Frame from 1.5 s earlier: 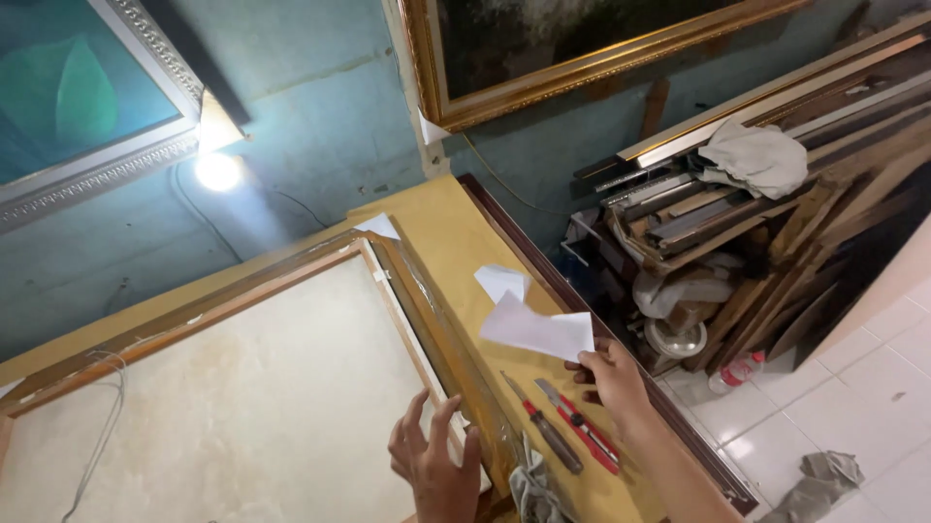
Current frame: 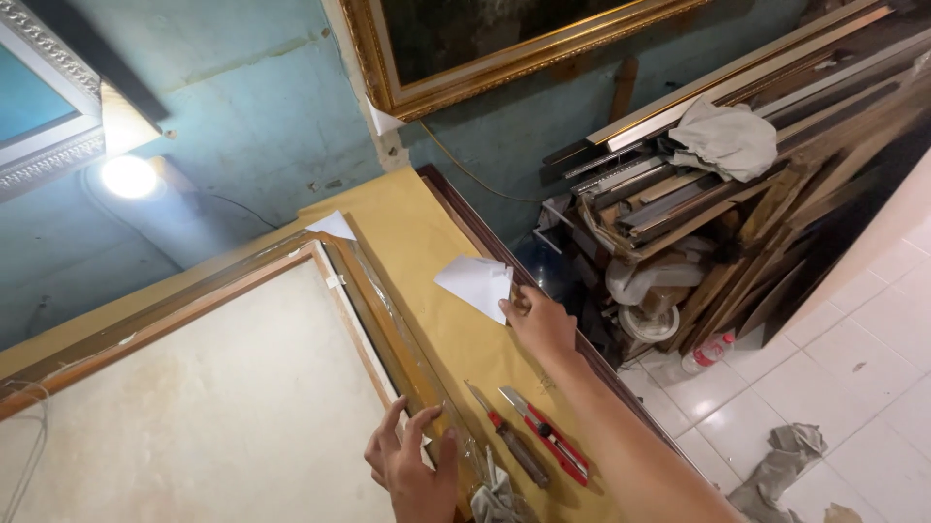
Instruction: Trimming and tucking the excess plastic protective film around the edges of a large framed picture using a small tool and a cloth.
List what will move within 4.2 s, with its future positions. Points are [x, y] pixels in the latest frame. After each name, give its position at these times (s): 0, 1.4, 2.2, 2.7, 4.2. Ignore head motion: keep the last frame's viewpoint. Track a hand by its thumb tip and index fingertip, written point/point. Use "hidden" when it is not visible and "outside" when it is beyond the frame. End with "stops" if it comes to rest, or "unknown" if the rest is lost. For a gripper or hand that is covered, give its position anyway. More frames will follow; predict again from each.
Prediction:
white paper sheet: [476, 286] [380, 400] [380, 400] [380, 400] hidden
red and black screwdriver: [509, 436] outside outside outside outside
left hand: [452, 431]/[443, 416] outside outside outside outside
right hand: [502, 303]/[515, 295] outside outside outside outside

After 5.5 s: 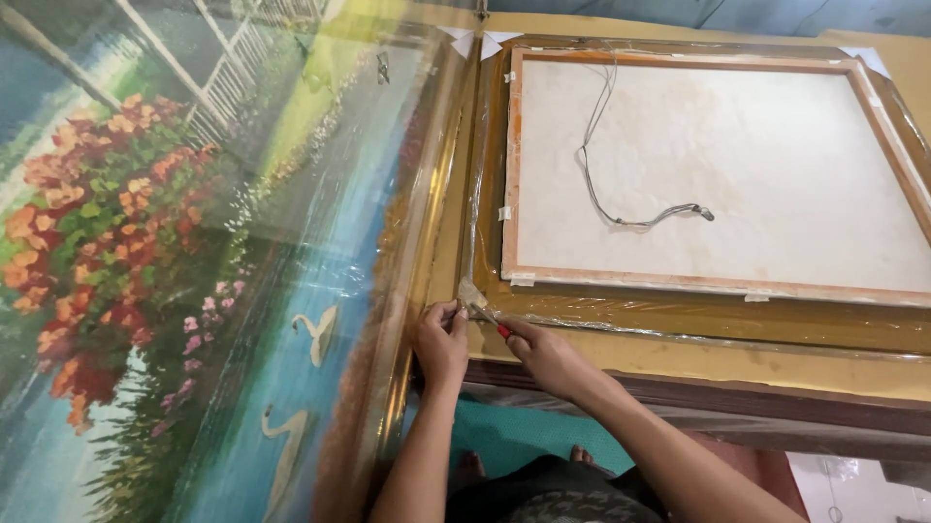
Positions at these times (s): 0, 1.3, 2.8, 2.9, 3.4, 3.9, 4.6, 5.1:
red and black screwdriver: [505, 331] [502, 341] [527, 337] [541, 337] [585, 339] [562, 350] [563, 350] [572, 352]
left hand: [463, 311]/[460, 305] [464, 313]/[459, 309] [469, 304]/[462, 287] [491, 299]/[489, 293] [519, 298]/[516, 299] [475, 316]/[478, 302] [472, 313]/[472, 310] [466, 307]/[471, 298]
right hand: [507, 337]/[495, 322] [505, 369]/[494, 330] [520, 352]/[517, 344] [538, 354]/[535, 342] [580, 352]/[575, 342] [559, 363]/[554, 351] [562, 364]/[556, 352] [570, 366]/[556, 356]

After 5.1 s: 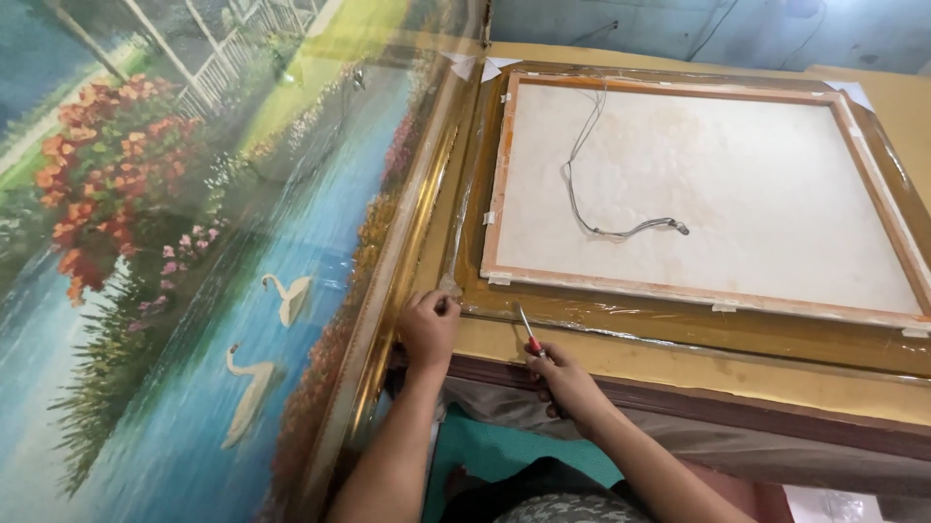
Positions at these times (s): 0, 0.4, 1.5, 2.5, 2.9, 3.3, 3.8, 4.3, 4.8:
red and black screwdriver: [535, 346] [540, 327] [502, 290] [499, 291] [497, 291] [497, 291] [474, 293] [439, 286] [496, 288]
brown cardboard corner piece: [449, 289] [446, 287] [449, 291] [439, 297] [439, 307] [439, 316] [439, 327] [433, 340] [427, 340]
left hand: [443, 302]/[448, 294] [451, 303]/[451, 298] [462, 299]/[450, 296] [435, 301]/[435, 317] [445, 290]/[438, 306] [425, 293]/[437, 311] [434, 332]/[424, 339] [423, 349]/[412, 344] [422, 349]/[418, 342]
right hand: [531, 358]/[522, 350] [533, 348]/[535, 325] [503, 308]/[507, 292] [503, 307]/[507, 292] [502, 306]/[506, 291] [501, 308]/[506, 293] [480, 307]/[479, 293] [440, 302]/[442, 294] [466, 310]/[468, 295]

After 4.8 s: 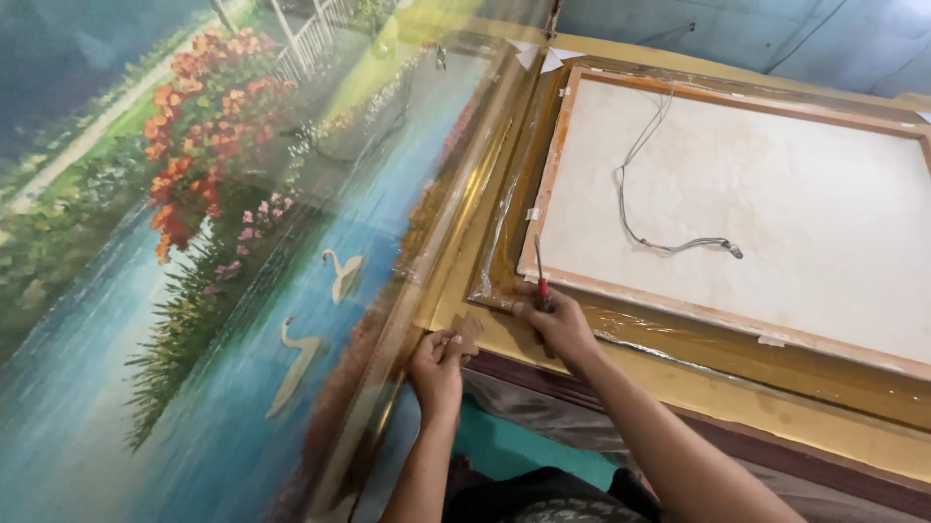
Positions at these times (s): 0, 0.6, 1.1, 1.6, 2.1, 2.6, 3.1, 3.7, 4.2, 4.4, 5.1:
red and black screwdriver: [543, 289] [493, 319] [483, 331] [689, 372] outside outside outside outside outside outside [795, 502]
brown cardboard corner piece: [465, 331] [455, 359] [464, 355] [649, 375] outside outside outside outside outside outside hidden
left hand: [457, 339]/[453, 332] [446, 373]/[446, 368] [453, 367]/[454, 365] [644, 380]/[637, 374] outside outside outside outside outside outside outside
right hand: [509, 307]/[512, 292] [481, 333]/[485, 328] [481, 338]/[490, 337] [664, 382]/[669, 387] outside outside outside outside outside outside [788, 504]/[775, 501]

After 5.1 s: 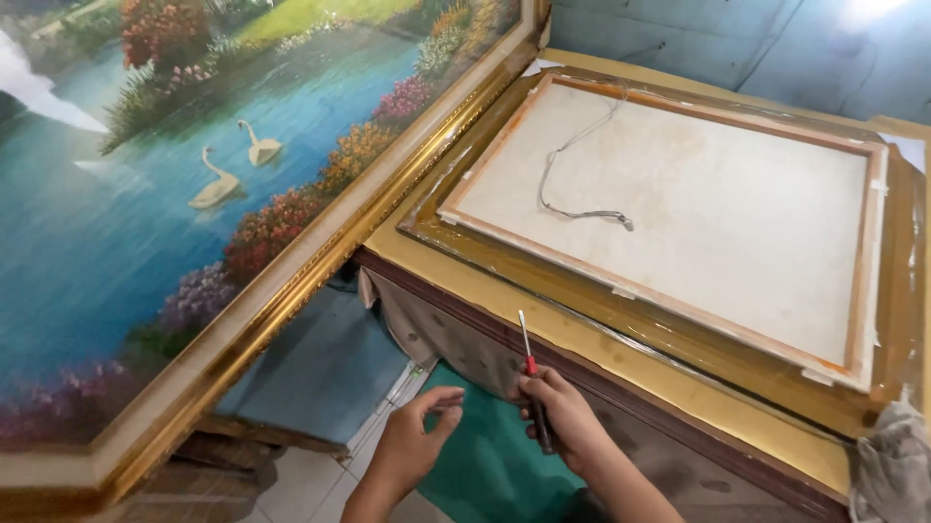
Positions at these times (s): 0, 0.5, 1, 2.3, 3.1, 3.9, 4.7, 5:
red and black screwdriver: [532, 381] [454, 251] [444, 228] [421, 240] [413, 241] [410, 245] [467, 229] [470, 232]
left hand: [459, 405]/[466, 393] [421, 304]/[422, 306] [394, 257]/[390, 253] [408, 202]/[401, 224] [399, 202]/[398, 221] [402, 197]/[396, 220] [420, 231]/[418, 230] [410, 233]/[410, 231]
right hand: [522, 378]/[520, 379] [459, 252]/[447, 249] [450, 237]/[438, 224] [421, 242]/[425, 238] [408, 251]/[415, 237] [412, 240]/[408, 244] [453, 241]/[460, 247] [457, 243]/[464, 249]

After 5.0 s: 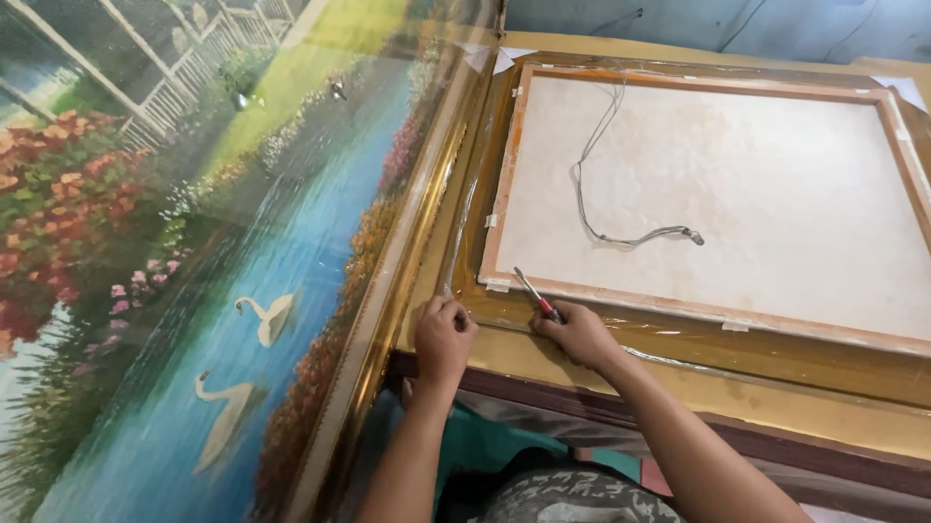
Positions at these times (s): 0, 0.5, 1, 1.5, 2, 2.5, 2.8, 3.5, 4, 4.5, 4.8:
red and black screwdriver: [545, 308] [546, 309] [524, 322] [500, 331] [490, 329] [481, 319] [486, 305] [486, 316] [490, 317] [470, 285] [466, 287]
left hand: [463, 326]/[464, 325] [440, 352]/[438, 347] [466, 328]/[470, 325] [434, 334]/[426, 312] [430, 323]/[431, 318] stops
right hand: [535, 327]/[542, 330] [534, 327]/[538, 318] [514, 345]/[518, 320] [508, 346]/[500, 326] [493, 336]/[486, 323] [480, 323]/[472, 315] [488, 314]/[482, 310] [482, 323]/[476, 313] [493, 326]/[485, 314] [467, 292]/[485, 282] [453, 284]/[480, 281]

